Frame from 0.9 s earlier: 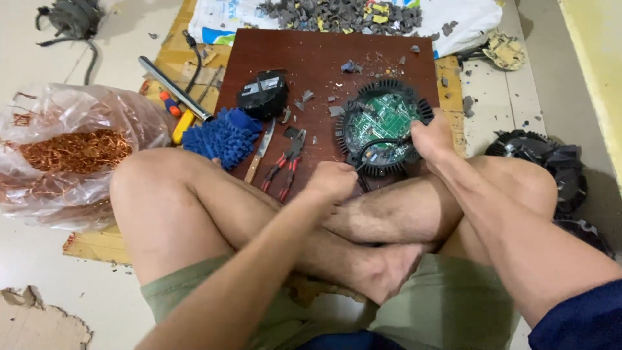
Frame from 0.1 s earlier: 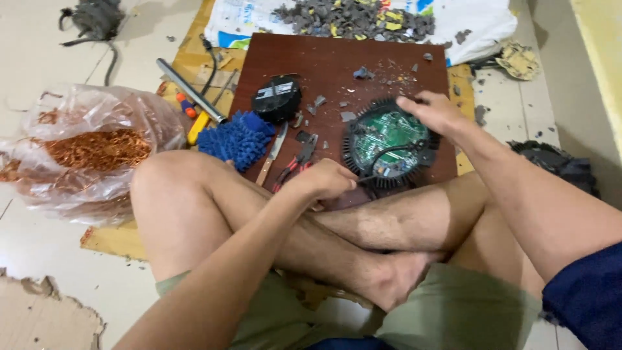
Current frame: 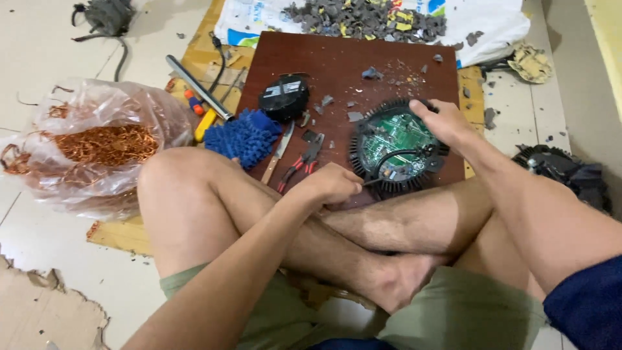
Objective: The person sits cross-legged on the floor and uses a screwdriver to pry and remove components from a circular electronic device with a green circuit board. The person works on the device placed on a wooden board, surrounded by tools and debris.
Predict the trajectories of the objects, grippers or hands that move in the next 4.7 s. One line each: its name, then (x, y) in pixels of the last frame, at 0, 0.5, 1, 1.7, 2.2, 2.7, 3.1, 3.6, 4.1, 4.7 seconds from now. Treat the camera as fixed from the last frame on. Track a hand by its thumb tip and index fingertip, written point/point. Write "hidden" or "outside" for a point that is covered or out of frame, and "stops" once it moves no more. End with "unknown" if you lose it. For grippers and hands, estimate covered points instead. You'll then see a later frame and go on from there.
long thin screwdriver: (369, 183) (378, 186) (362, 181) (365, 185) (363, 182) (336, 143) (320, 145) (346, 139) stops
left hand: (361, 189)/(364, 184) (376, 203)/(377, 193) (351, 189)/(353, 184) (361, 197)/(364, 191) (358, 208)/(359, 193) (313, 158)/(322, 148) (319, 168)/(316, 155) (341, 164)/(341, 166) (347, 178)/(348, 174) (349, 174)/(349, 172)
right hand: (413, 102)/(424, 108) (431, 108)/(442, 117) (413, 116)/(421, 120) (418, 116)/(429, 125) (425, 117)/(437, 128) (384, 146)/(382, 139) (376, 152)/(374, 147) (341, 173)/(342, 166) (350, 185)/(345, 175) (351, 175)/(349, 174)

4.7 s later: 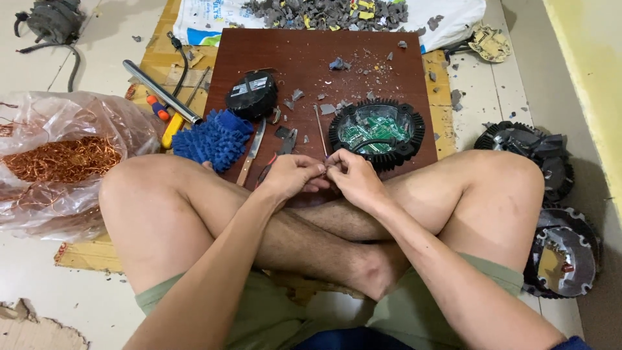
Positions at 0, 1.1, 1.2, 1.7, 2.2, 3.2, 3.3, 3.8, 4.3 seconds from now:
left hand: (325, 168)/(326, 166) (325, 167)/(324, 160) (324, 165)/(323, 157) (318, 166)/(319, 156) (320, 170)/(320, 159) (319, 183)/(316, 169) (318, 184)/(316, 170) (317, 169)/(314, 162) (322, 177)/(318, 166)
right hand: (327, 169)/(325, 168) (326, 171)/(326, 162) (323, 169)/(324, 161) (323, 170)/(321, 163) (327, 166)/(323, 161) (319, 176)/(320, 177) (319, 179)/(320, 178) (318, 163)/(317, 168) (326, 173)/(322, 173)

